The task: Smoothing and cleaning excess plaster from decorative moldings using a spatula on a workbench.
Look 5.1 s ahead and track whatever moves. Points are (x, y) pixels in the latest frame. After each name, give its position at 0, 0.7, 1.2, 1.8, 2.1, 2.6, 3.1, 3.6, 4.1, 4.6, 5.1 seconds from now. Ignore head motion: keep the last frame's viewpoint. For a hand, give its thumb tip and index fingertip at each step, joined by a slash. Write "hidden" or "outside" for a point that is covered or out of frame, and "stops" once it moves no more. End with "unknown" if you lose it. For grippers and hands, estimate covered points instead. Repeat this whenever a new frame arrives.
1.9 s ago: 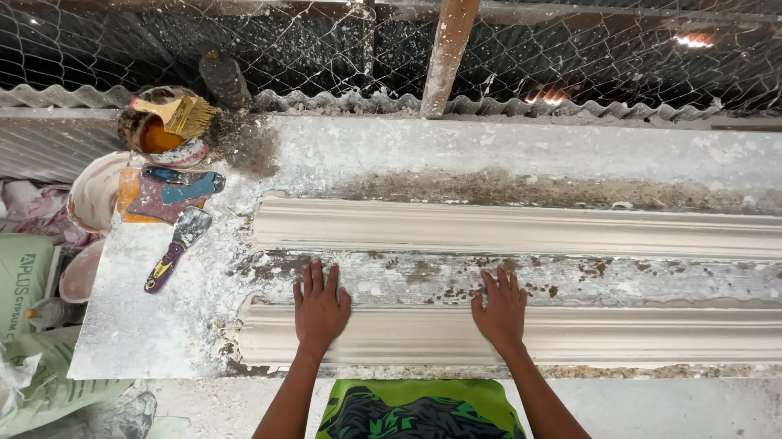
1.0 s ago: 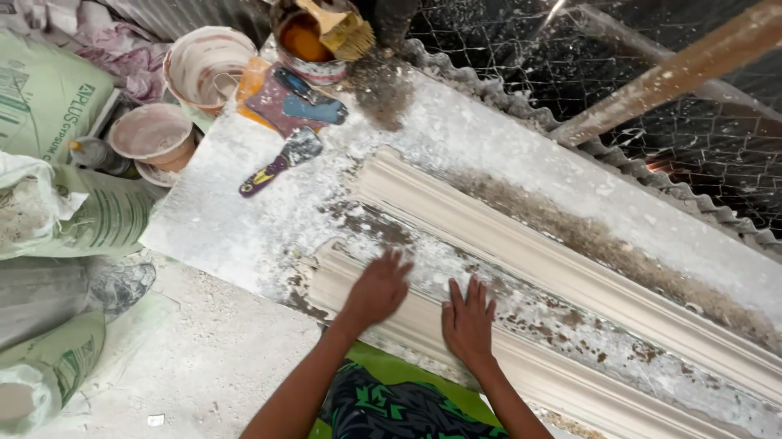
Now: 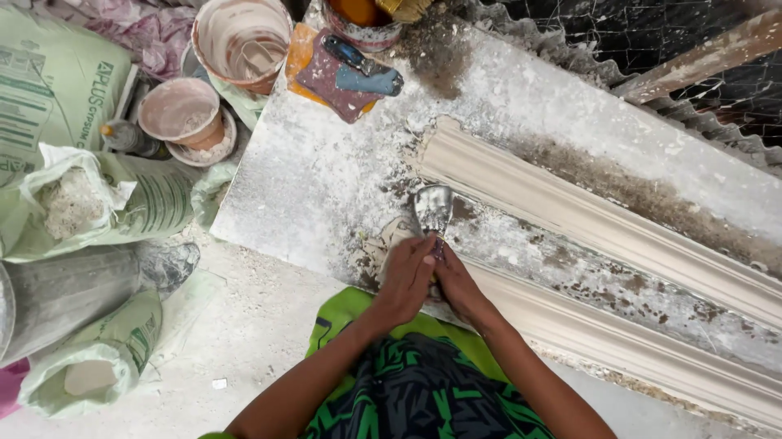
putty knife with purple and yellow handle: (433, 237) (393, 241) (336, 216) (257, 195) (235, 165) (360, 199) (376, 210) (438, 234) (546, 278) (590, 301) (594, 302)
left hand: (424, 259)/(427, 236) (378, 254)/(383, 247) (344, 218)/(347, 211) (273, 197)/(252, 188) (235, 165)/(228, 137) (363, 208)/(341, 182) (364, 205)/(379, 202) (424, 225)/(434, 227) (537, 272)/(533, 270) (582, 302)/(581, 294) (593, 304)/(589, 293)
right hand: (430, 256)/(425, 238) (420, 253)/(413, 240) (357, 269)/(350, 227) (500, 276)/(508, 261) (498, 278)/(502, 265) (507, 277)/(510, 263) (560, 335)/(612, 341) (562, 332)/(616, 341) (561, 336)/(616, 346) (544, 343)/(591, 351) (644, 375)/(682, 388)

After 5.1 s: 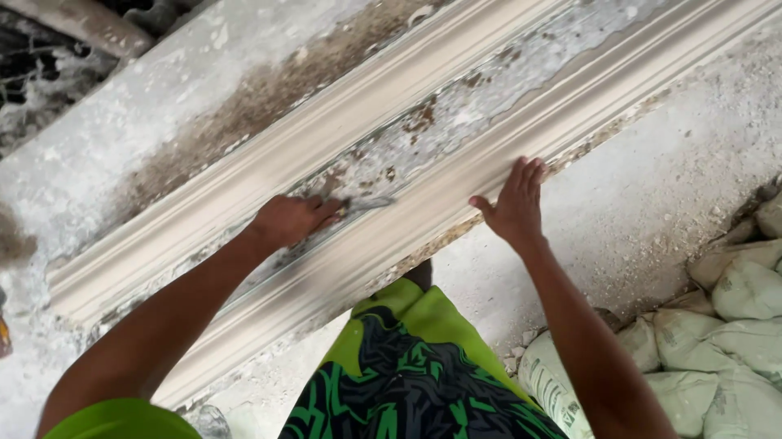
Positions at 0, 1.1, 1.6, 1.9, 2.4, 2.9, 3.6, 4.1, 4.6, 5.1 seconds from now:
putty knife with purple and yellow handle: (346, 207) (450, 132) (498, 104) (551, 67) (479, 128) (528, 105) (563, 79) (601, 45) (648, 6) (672, 2)
left hand: (334, 221)/(337, 204) (441, 143)/(444, 126) (496, 112)/(491, 101) (545, 82)/(534, 75) (476, 133)/(470, 122) (504, 119)/(510, 113) (546, 82)/(541, 83) (582, 53)/(573, 56) (617, 21)/(607, 27) (653, 7)/(654, 4)
right hand: (472, 197)/(528, 157) (609, 108)/(638, 87) (590, 108)/(652, 67) (593, 108)/(656, 65) (598, 107)/(653, 76) (600, 105)/(652, 78) (599, 108)/(650, 80) (598, 107)/(643, 81) (606, 100)/(651, 73) (755, 26)/outside

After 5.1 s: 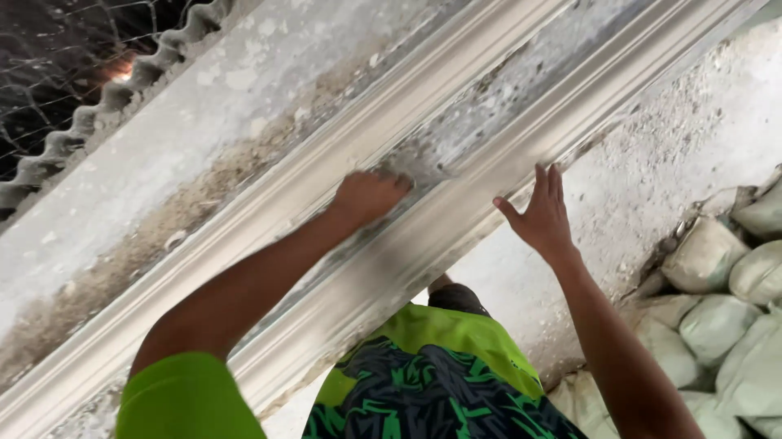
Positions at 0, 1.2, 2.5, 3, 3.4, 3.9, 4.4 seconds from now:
putty knife with purple and yellow handle: (413, 182) (646, 8) outside outside outside outside outside
left hand: (390, 193)/(397, 183) (619, 25)/(620, 16) outside outside outside outside outside
right hand: (498, 200)/(540, 164) (606, 153)/(597, 134) (765, 1)/outside (760, 10)/outside outside outside outside

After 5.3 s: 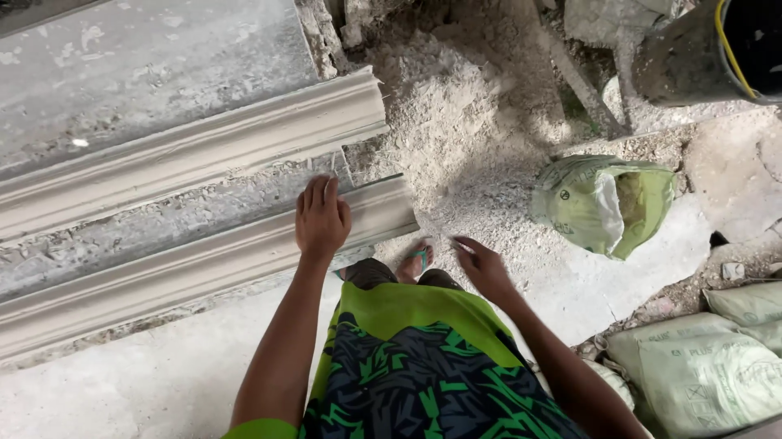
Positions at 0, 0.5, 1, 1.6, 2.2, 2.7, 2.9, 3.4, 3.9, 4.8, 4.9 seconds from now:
putty knife with purple and yellow handle: (453, 243) (446, 204) (480, 200) (426, 138) (417, 118) (428, 79) (414, 92) (345, 176) outside outside outside
left hand: (339, 199)/(335, 180) (337, 197)/(332, 177) (322, 171)/(304, 148) (308, 117)/(294, 96) (308, 120)/(295, 101) (296, 120)/(282, 101) (286, 122)/(269, 103) (312, 205)/(325, 191) outside outside outside
right hand: (455, 251)/(451, 236) (450, 215)/(445, 205) (484, 205)/(477, 196) (430, 149)/(429, 138) (420, 123)/(419, 118) (428, 81)/(426, 75) (416, 88)/(416, 99) (355, 180)/(357, 198) (170, 427)/(178, 412) outside outside

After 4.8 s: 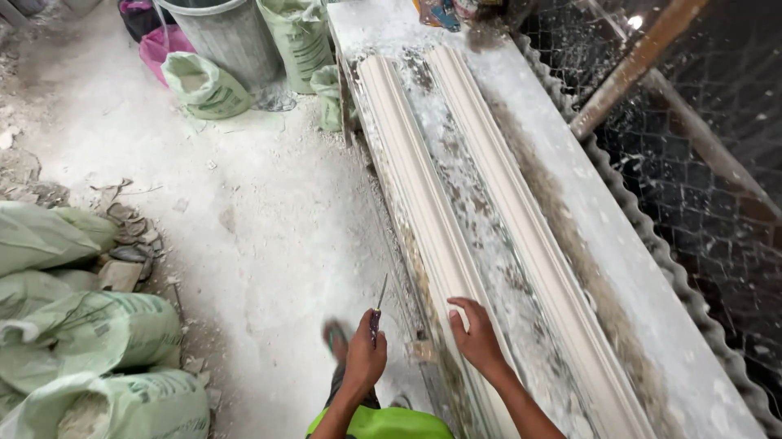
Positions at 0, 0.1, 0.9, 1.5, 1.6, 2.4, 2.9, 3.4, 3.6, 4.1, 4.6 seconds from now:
putty knife with purple and yellow handle: (376, 313) (380, 224) (380, 31) outside (387, 17) (393, 42) (415, 123) (404, 115) (407, 141) (420, 177) (428, 179)
left hand: (379, 332)/(369, 310) (382, 242)/(373, 223) (379, 42)/(379, 33) (375, 7)/(377, 2) (386, 25)/(385, 17) (376, 35)/(384, 44) (398, 116)/(402, 122) (392, 108)/(394, 115) (395, 135)/(397, 141) (405, 169)/(412, 180) (409, 167)/(419, 179)
right hand: (452, 311)/(449, 299) (446, 221)/(447, 210) (414, 73)/(424, 60) (416, 72)/(427, 59) (417, 72)/(429, 59) (429, 90)/(450, 85) (401, 167)/(415, 187) (403, 172)/(417, 190) (398, 177)/(413, 198) (405, 234)/(421, 251) (418, 267)/(440, 286)

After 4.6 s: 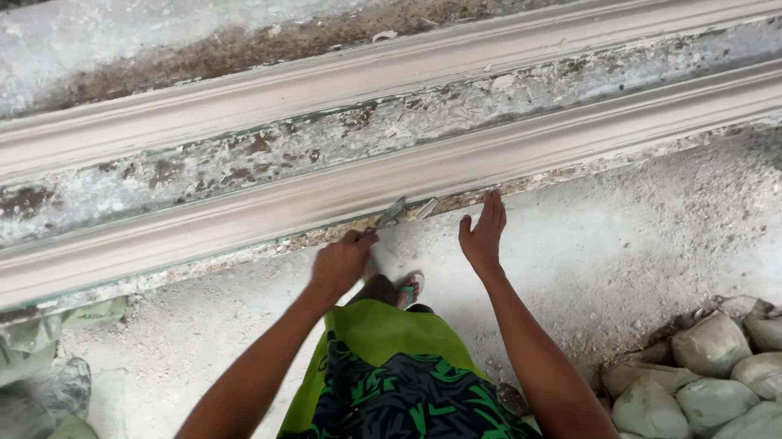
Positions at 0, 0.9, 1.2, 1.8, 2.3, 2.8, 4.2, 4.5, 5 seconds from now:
putty knife with purple and yellow handle: (373, 228) (518, 190) (618, 144) (711, 133) (718, 160) (775, 119) outside outside outside
left hand: (363, 255)/(374, 240) (513, 211)/(520, 201) (604, 168)/(613, 158) (705, 152)/(710, 144) (722, 180)/(722, 170) (778, 142)/(774, 131) outside outside outside
right hand: (467, 218)/(489, 192) (585, 184)/(603, 159) (653, 153)/(672, 126) (724, 150)/(741, 120) outside outside outside outside outside

